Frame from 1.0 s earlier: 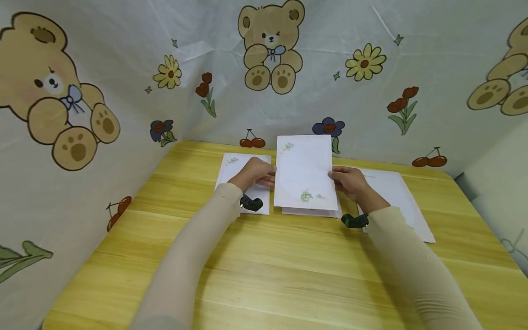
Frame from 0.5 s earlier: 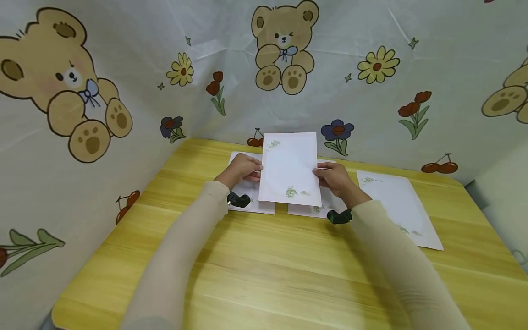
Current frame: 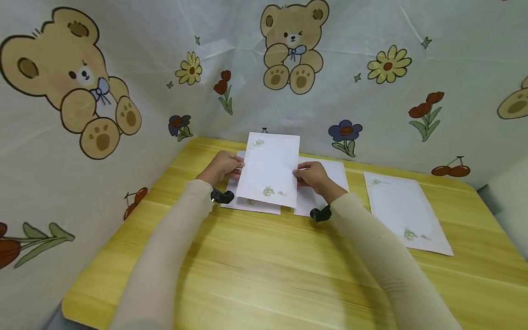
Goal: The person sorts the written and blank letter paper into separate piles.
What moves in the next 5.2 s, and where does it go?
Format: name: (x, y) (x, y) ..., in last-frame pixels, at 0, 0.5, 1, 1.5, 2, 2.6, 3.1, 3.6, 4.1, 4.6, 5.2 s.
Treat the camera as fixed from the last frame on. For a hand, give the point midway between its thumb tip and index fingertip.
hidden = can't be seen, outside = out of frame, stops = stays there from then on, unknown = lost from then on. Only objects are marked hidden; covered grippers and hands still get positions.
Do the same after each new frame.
blank floral letter paper: (269, 170) (258, 173) (255, 176) (254, 178) (257, 181) stops
written floral letter paper: (323, 187) (323, 187) (323, 187) (323, 187) (323, 187) (323, 187) (323, 187) (323, 187) (343, 182) (339, 177) (363, 174)
left hand: (247, 164) (236, 167) (233, 171) (233, 171) (230, 169) (263, 160) (297, 166) (300, 167) (300, 168) (300, 166) (328, 171)
right hand: (298, 170) (288, 175) (285, 177) (284, 178) (289, 177) (348, 176) (361, 181) (357, 181) (355, 177) (354, 180) (385, 177)

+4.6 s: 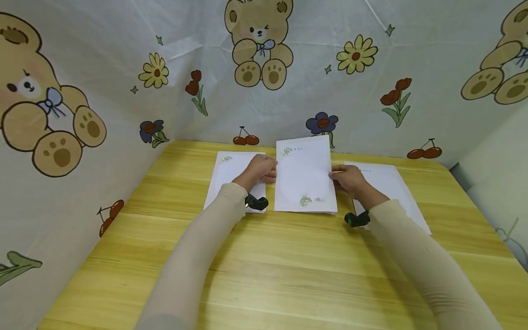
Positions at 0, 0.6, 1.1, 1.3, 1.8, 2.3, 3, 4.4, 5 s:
written floral letter paper: (305, 174) (331, 168) (373, 170) (382, 175) (386, 191) (385, 194) stops
left hand: (279, 162) (307, 165) (344, 170) (355, 173) (363, 185) (360, 187) (311, 156) (281, 157) (276, 158)
right hand: (333, 172) (362, 166) (405, 163) (414, 168) (419, 186) (415, 193) (382, 170) (332, 166) (330, 165)

